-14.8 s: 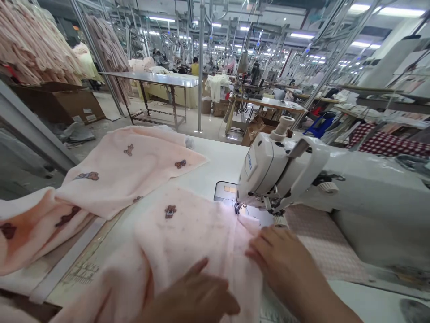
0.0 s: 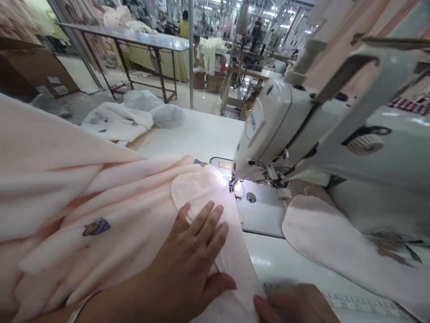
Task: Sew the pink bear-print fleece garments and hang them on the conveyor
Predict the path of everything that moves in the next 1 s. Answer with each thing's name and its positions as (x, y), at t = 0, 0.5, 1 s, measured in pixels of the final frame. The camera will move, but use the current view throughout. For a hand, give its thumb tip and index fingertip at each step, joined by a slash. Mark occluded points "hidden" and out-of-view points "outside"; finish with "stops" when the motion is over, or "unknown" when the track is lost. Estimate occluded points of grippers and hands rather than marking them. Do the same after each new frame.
pink bear-print fleece garment: (107, 211) (81, 205) (105, 184)
rounded pink fleece pocket piece: (207, 215) (200, 202) (197, 209)
left hand: (235, 278)/(230, 229) (227, 245)/(219, 229) (220, 185)/(221, 172)

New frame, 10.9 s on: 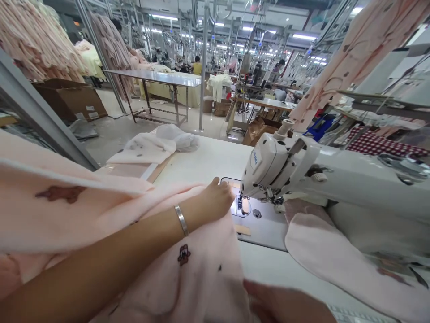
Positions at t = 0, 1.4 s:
pink bear-print fleece garment: (131, 233) (152, 214)
left hand: (220, 200)/(224, 208) (234, 232)/(235, 234)

